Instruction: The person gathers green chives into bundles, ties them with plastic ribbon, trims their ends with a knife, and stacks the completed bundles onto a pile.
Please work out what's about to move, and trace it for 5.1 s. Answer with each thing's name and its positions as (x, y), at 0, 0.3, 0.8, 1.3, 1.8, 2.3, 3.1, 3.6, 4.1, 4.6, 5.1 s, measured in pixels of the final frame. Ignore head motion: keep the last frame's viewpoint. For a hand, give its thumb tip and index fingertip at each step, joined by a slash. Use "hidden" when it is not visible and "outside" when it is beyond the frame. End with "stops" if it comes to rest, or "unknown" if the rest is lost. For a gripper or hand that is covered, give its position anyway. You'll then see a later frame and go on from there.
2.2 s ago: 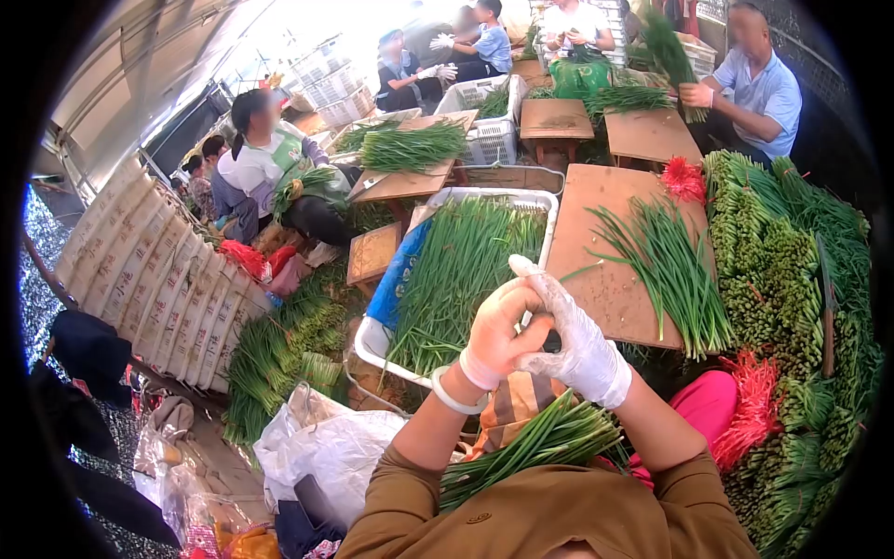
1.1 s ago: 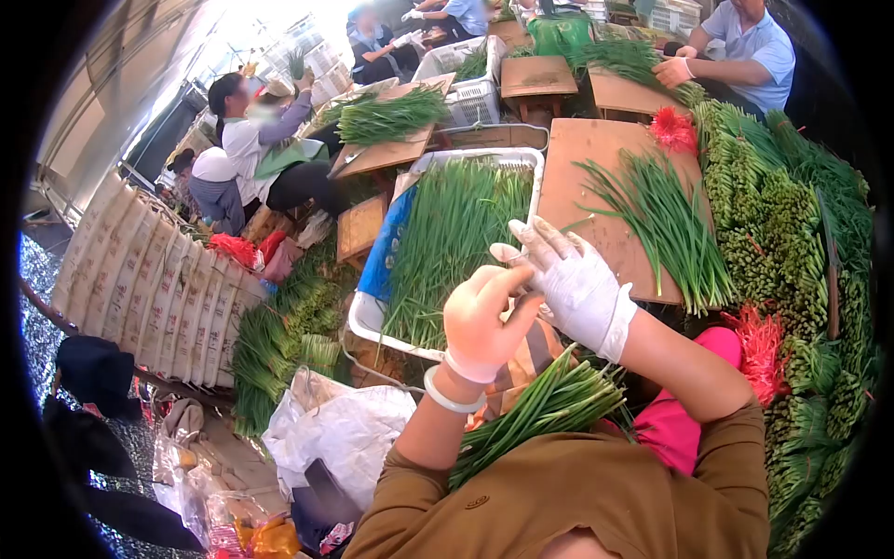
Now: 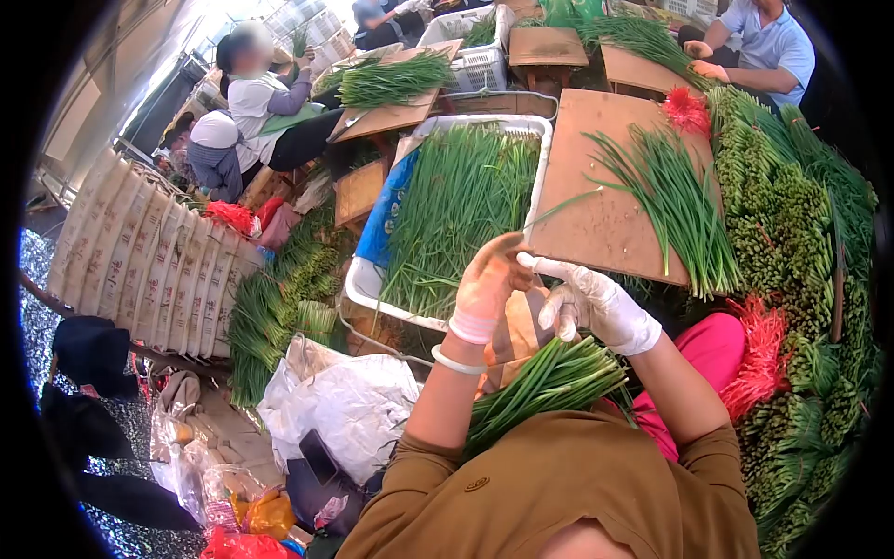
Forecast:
loose bunch of green chives: (545, 387) (545, 387) (545, 387) (545, 387) (545, 387) (545, 387) (545, 387) (583, 367) (577, 361) (570, 373) (550, 364)
left hand: (500, 254)/(517, 241) (510, 256)/(531, 254) (557, 280)/(562, 278) (539, 286)/(525, 254) (550, 299)/(547, 285) (561, 334)/(563, 316) (544, 285)/(550, 262) (566, 385)/(560, 324) (564, 381)/(542, 320) (553, 376)/(534, 320) (526, 361)/(514, 316)
right hand: (583, 268)/(530, 265) (597, 263)/(529, 261) (607, 266)/(533, 254) (550, 329)/(540, 242) (538, 324)/(544, 241) (548, 316)/(539, 249) (602, 278)/(535, 282) (630, 339)/(622, 340) (587, 324)/(581, 291) (614, 306)/(611, 293) (718, 260)/(711, 243)

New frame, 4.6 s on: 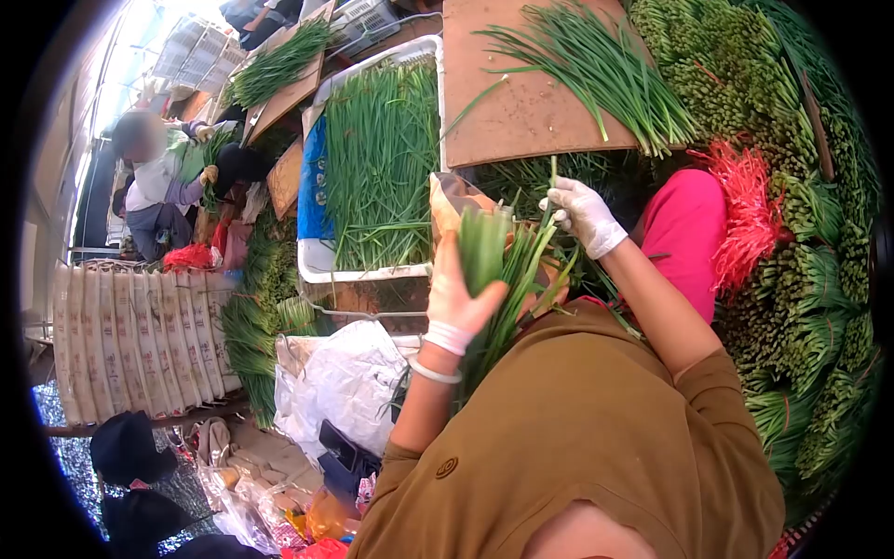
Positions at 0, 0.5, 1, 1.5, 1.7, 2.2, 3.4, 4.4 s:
loose bunch of green chives: (496, 279) (478, 276) (474, 281) (489, 265) (489, 261) (480, 268) (437, 274) (435, 255)
left hand: (501, 286)/(457, 234) (469, 279)/(442, 236) (461, 279)/(437, 237) (501, 300)/(455, 251) (503, 297)/(458, 245) (479, 296)/(438, 244) (445, 291)/(423, 251) (451, 284)/(424, 249)
right hand: (550, 190)/(544, 177) (645, 97)/(628, 80) (583, 248)/(591, 243) (499, 210)/(497, 213) (532, 128)/(520, 137) (513, 264)/(516, 269) (463, 268)/(472, 255) (533, 153)/(543, 141)

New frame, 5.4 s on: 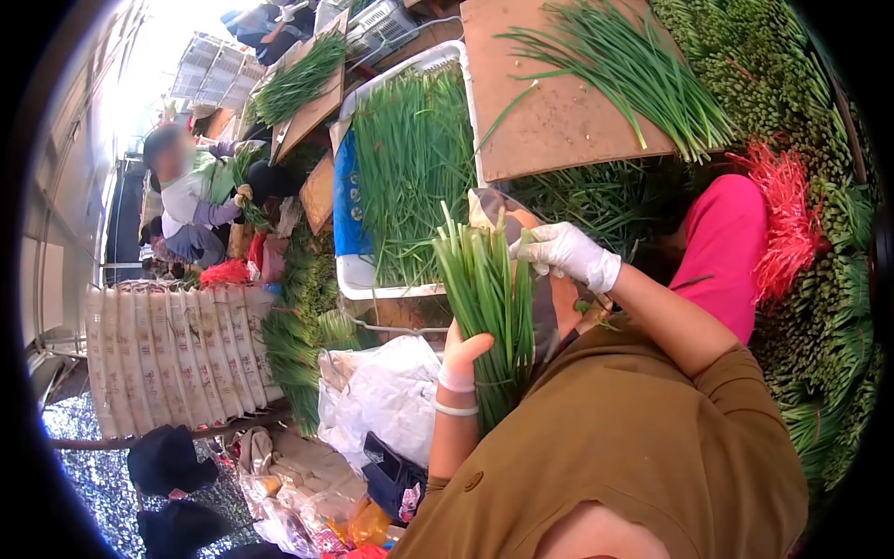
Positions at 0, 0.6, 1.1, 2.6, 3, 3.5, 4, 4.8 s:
loose bunch of green chives: (489, 300) (481, 303) (461, 312) (495, 300) (507, 296) (543, 307) (551, 303) (586, 321)
left hand: (492, 332)/(496, 294) (482, 334)/(505, 303) (464, 341)/(486, 313) (500, 305)/(479, 251) (489, 271)/(486, 237) (551, 270)/(534, 213) (596, 259)/(581, 194) (586, 261)/(558, 198)
right hand: (524, 248)/(518, 251) (554, 175)/(546, 172) (640, 58)/(627, 58) (495, 260)/(492, 241) (514, 236)/(518, 232) (532, 243)/(539, 224) (669, 144)/(663, 142) (614, 348)/(618, 304)

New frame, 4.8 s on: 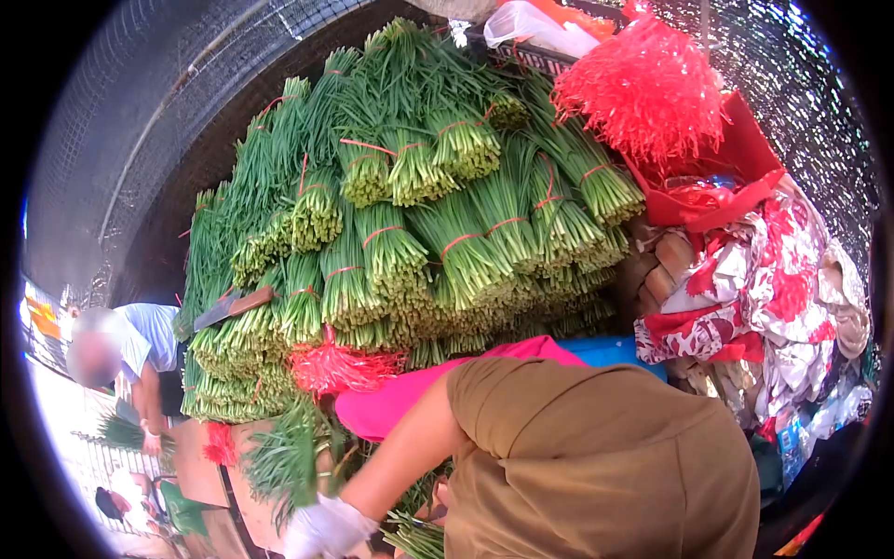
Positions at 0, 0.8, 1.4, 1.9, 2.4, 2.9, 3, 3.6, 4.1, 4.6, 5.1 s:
loose bunch of green chives: (416, 538) (409, 514) (405, 507) (408, 510) (406, 508) (401, 509) (400, 511) (397, 526) (402, 527) stops
large bundle of red plastic ribbons: (643, 91) (643, 91) (682, 129) (672, 125) (651, 106) stops
white plastic bag: (538, 28) (538, 28) (538, 28) (538, 28) (543, 28) (561, 26) (561, 26) (596, 25) stops
left hand: (358, 552)/outside (357, 553)/(353, 545) (403, 500)/(407, 492) (362, 497)/(364, 489) (362, 504)/(364, 498) (362, 509)/(363, 506) (363, 511)/(364, 508) (374, 528)/(373, 527) (381, 537)/(377, 536) (385, 538)/(376, 543) (378, 543)/(373, 545)
right hand: outside (475, 6)/outside (713, 121)/(712, 119) (654, 34)/(661, 34) (584, 37)/(591, 35) outside outside (539, 40)/(551, 39) (526, 43)/(536, 43) (527, 43)/(535, 45) (542, 21)/(547, 21)

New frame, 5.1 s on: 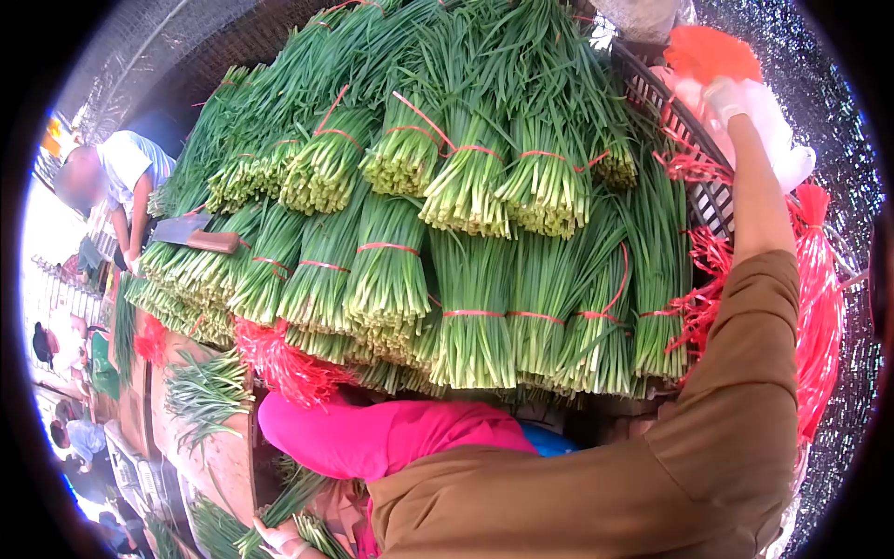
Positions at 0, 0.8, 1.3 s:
white plastic bag: (765, 133) (764, 160) (764, 160)
clear plastic bag with small items: (687, 101) (669, 116) (657, 109)
right hand: (709, 90)/(713, 93) (670, 36)/(665, 37) (650, 146)/(654, 139)

